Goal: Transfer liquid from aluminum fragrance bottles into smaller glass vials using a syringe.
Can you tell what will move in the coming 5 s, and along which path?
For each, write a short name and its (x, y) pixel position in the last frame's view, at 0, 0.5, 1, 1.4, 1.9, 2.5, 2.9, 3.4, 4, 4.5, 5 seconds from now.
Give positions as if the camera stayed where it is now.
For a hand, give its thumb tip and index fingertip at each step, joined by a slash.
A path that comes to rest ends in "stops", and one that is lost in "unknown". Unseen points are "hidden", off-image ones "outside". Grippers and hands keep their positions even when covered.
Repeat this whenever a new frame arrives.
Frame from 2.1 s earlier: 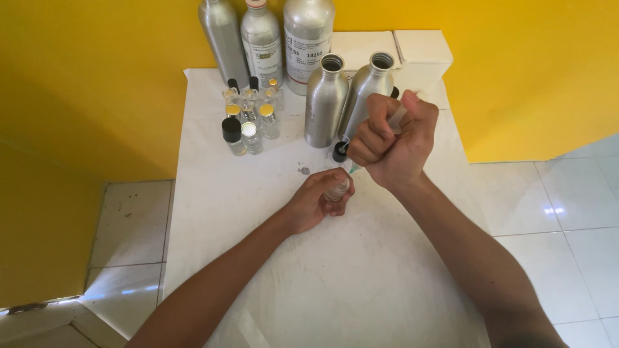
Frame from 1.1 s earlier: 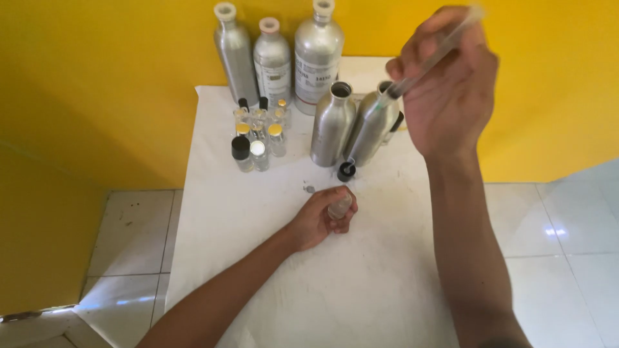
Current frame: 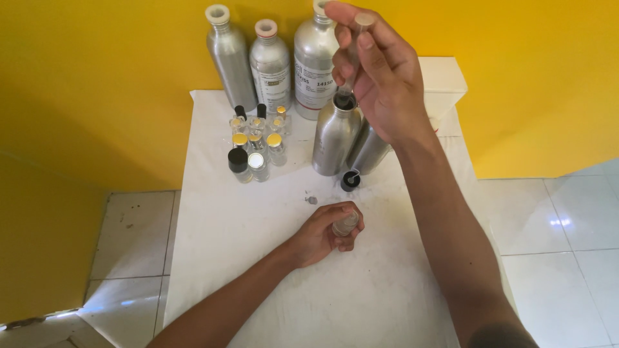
clear plastic syringe with green needle hub: (353, 63) (362, 67) (367, 66) (371, 65) (372, 66) (375, 64) (372, 68) (375, 61) (402, 48) (432, 87) (395, 163)
right hand: (360, 42)/(335, 11) (379, 30)/(353, 34) (391, 28)/(363, 31) (397, 28)/(372, 27) (404, 27)/(375, 21) (412, 30)/(385, 10) (404, 32)/(373, 24) (411, 25)/outside (408, 63)/(425, 13) (447, 85)/(467, 26) (449, 128)/(412, 168)

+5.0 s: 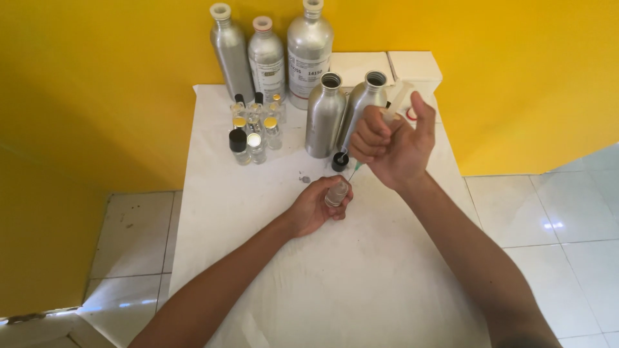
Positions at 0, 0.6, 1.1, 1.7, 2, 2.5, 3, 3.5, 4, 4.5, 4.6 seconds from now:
clear plastic syringe with green needle hub: (379, 130) (383, 128) (382, 139) (382, 142) (383, 143) (381, 144) (366, 138) (402, 44) (352, 42) (345, 51) (345, 51)
left hand: (337, 175)/(349, 190) (337, 176)/(348, 191) (338, 180)/(349, 193) (338, 181)/(347, 193) (339, 183)/(347, 194) (337, 183)/(348, 194) (337, 182)/(349, 194) (336, 186)/(346, 196) stops
right hand: (422, 97)/(394, 135) (437, 92)/(395, 137) (425, 100)/(397, 144) (415, 108)/(400, 145) (412, 109)/(400, 145) (409, 111)/(399, 144) (395, 116)/(367, 141) (455, 16)/(425, 22) (366, 20)/(354, 11) (358, 21)/(332, 6) (359, 19)/(332, 6)

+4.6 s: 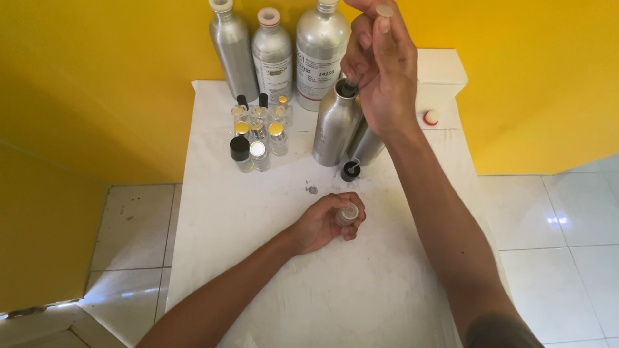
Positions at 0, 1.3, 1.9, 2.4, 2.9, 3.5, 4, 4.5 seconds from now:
clear plastic syringe with green needle hub: (364, 58) (371, 55) (374, 52) (431, 48) (403, 156) (403, 162) stops
right hand: (384, 22)/(351, 3) (402, 22)/(374, 17) (403, 16)/(381, 8) (426, 44)/(444, 27) (475, 130)/(409, 163) (457, 128)/(415, 171) (440, 131)/(416, 168) (442, 132)/(418, 169)

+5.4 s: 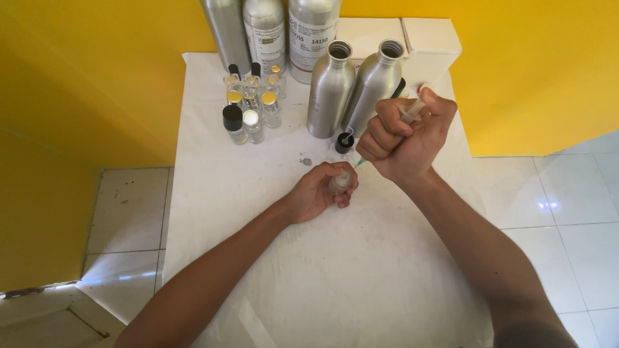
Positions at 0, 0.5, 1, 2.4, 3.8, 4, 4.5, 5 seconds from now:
clear plastic syringe with green needle hub: (395, 126) (383, 122) (416, 107) (366, 170) stops
black vial cap with tube: (344, 142) (344, 142) (344, 142) (383, 155) (342, 169) (340, 170) (340, 173) (343, 179)
left hand: (340, 166)/(350, 180) (339, 166)/(351, 177) (357, 190)/(358, 173) (341, 186)/(330, 165) (346, 190)/(329, 171) (346, 188)/(330, 169) (345, 190)/(332, 170) (346, 195)/(335, 175)
right hand: (433, 92)/(412, 131) (430, 90)/(395, 127) (401, 88)/(393, 83) (377, 159)/(379, 145) (341, 184)/(347, 167) (347, 184)/(342, 166) (346, 188)/(338, 169) (343, 191)/(345, 175)

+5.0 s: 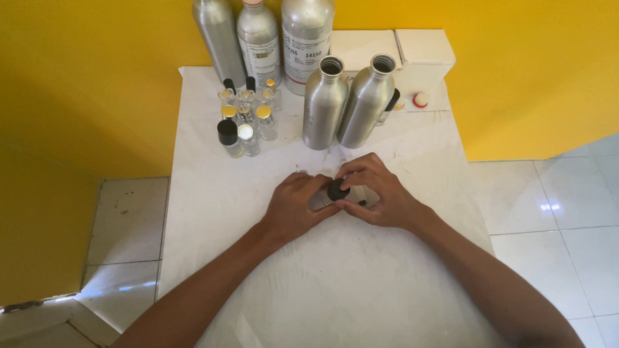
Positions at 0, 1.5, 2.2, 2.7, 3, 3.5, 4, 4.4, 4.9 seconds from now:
small clear glass vial: (329, 196) (365, 165) (394, 116) (394, 114) (394, 113) (395, 113) (394, 116) stops
black vial cap with tube: (338, 189) (379, 149) (405, 102) (405, 97) (405, 97) (406, 98) (407, 97) (407, 96) (410, 101)
left hand: (341, 205)/(330, 185) (345, 198)/(329, 166) (257, 158)/(235, 131) (254, 155)/(231, 128) (254, 156)/(228, 125) (252, 152)/(223, 118) (258, 153)/(224, 119) stops
right hand: (338, 201)/(339, 185) (364, 163)/(377, 150) (392, 120)/(410, 104) (393, 123)/(407, 111) (388, 124)/(406, 103) (391, 127)/(411, 106) (395, 105)/(407, 80) (384, 110)/(392, 85) (387, 113)/(395, 89)

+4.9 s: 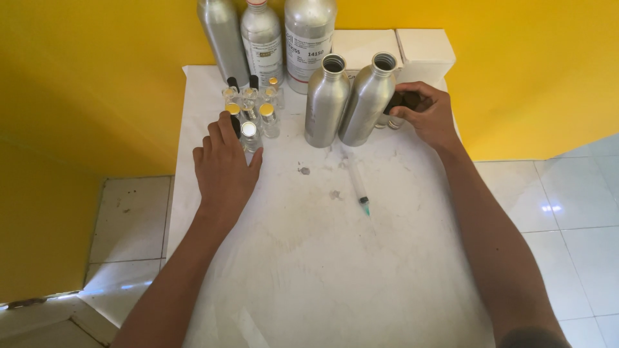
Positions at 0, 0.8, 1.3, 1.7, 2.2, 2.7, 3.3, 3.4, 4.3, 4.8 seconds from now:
clear plastic syringe with green needle hub: (357, 180) (357, 180) (357, 180) (357, 180) (357, 180) (357, 180) hidden hidden hidden (387, 161)
small clear glass vial: hidden hidden (237, 143) (237, 150) (274, 178) (306, 191) (310, 189) (310, 183) (317, 183) (318, 186)
black vial cap with tube: (235, 127) (235, 127) (231, 129) (231, 136) (271, 164) (309, 178) (322, 181) (326, 189) (340, 155) (340, 155)
left hand: (258, 150)/(227, 117) (253, 150)/(225, 116) (237, 150)/(220, 116) (239, 154)/(223, 126) (277, 170)/(262, 153) (320, 177)/(308, 166) (324, 198)/(318, 174) (322, 192)/(322, 170) (329, 189)/(327, 157) (329, 192)/(326, 162)
right hand: (387, 113)/(395, 89) (393, 132)/(409, 119) (394, 133)/(409, 117) (395, 132)/(407, 118) (394, 132)/(408, 118) (391, 142)/(420, 134) (315, 194)/(319, 167) (323, 194)/(321, 172) (341, 172)/(365, 155) (371, 150)/(368, 140)

